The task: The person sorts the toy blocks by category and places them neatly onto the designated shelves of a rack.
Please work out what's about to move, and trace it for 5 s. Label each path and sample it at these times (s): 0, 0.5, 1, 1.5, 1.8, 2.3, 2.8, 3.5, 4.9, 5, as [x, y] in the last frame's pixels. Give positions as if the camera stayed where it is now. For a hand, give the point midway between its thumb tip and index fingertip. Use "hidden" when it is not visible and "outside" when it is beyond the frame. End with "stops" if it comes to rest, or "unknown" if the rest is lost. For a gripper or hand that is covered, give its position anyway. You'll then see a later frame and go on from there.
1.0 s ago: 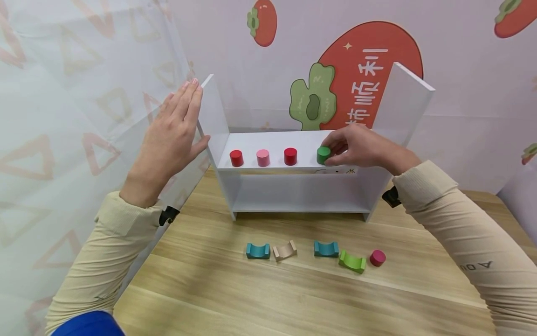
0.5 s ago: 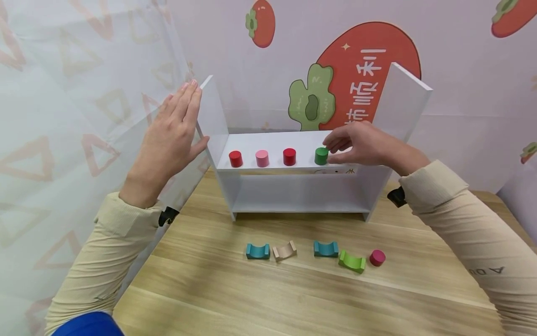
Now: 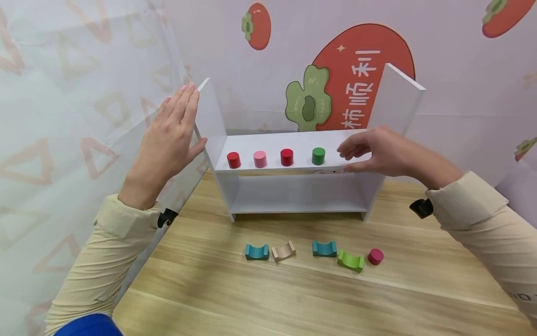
magenta cylinder block: [375, 256] [375, 256] [375, 256] [375, 256] [375, 256] [375, 256] [377, 256] [374, 253] [365, 180] [363, 174]
right hand: [344, 165] [363, 186] [375, 211] [377, 236] [378, 247] [380, 259] [377, 261] [374, 257] [366, 184] [365, 178]

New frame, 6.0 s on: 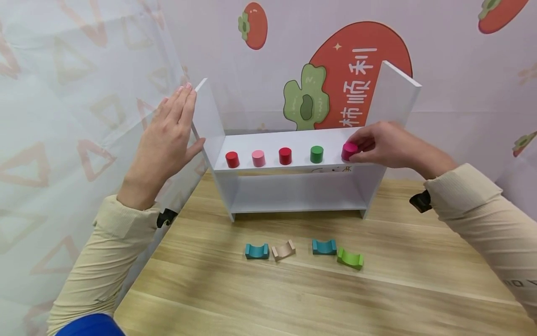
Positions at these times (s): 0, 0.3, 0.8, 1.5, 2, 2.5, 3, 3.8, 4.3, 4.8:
right hand: [350, 155] [348, 156] [349, 152] [367, 142] [377, 171] [373, 205] [363, 235] [355, 261] stops

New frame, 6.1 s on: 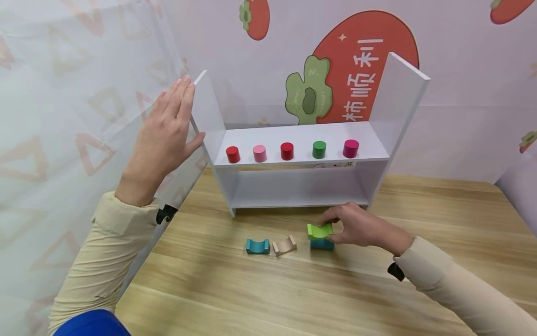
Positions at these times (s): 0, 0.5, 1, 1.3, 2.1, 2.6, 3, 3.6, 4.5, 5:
lime green arch block: [320, 231] [293, 219] [268, 209] [256, 203] [244, 197] stops
right hand: [323, 234] [296, 223] [271, 211] [258, 204] [246, 198] [246, 199] [245, 199] [256, 194] [265, 241] [264, 251]

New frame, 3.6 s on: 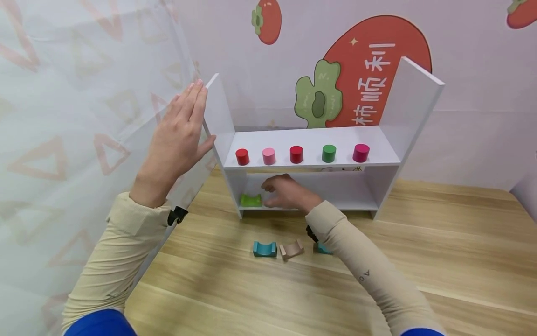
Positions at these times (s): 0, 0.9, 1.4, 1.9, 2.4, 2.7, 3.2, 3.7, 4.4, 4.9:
teal arch block: [264, 249] [264, 249] [264, 248] [262, 248] [265, 234] [269, 219] [275, 203] [279, 200] stops
right hand: [264, 196] [272, 243] [271, 253] [269, 249] [272, 236] [276, 222] [282, 205] [285, 201] stops

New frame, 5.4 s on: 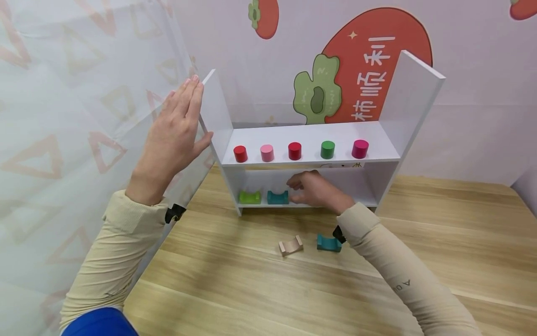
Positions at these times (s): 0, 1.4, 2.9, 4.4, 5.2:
natural wood arch block: [290, 246] [290, 246] [297, 236] [314, 199] [312, 198]
right hand: [289, 193] [297, 241] [302, 236] [321, 201] [318, 198]

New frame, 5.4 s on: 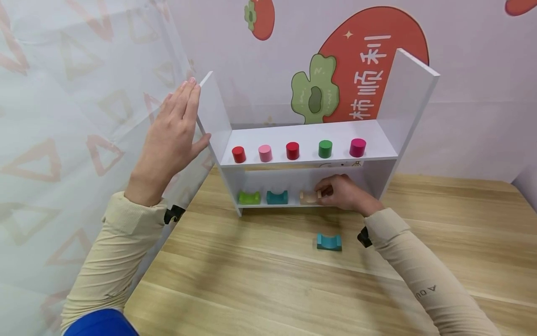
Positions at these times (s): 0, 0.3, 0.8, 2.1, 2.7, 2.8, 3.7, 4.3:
teal arch block: [329, 242] [329, 242] [329, 242] [329, 242] [329, 242] [329, 242] [328, 242] [333, 230]
right hand: [317, 198] [315, 197] [316, 197] [332, 206] [338, 232] [338, 235] [335, 244] [341, 231]

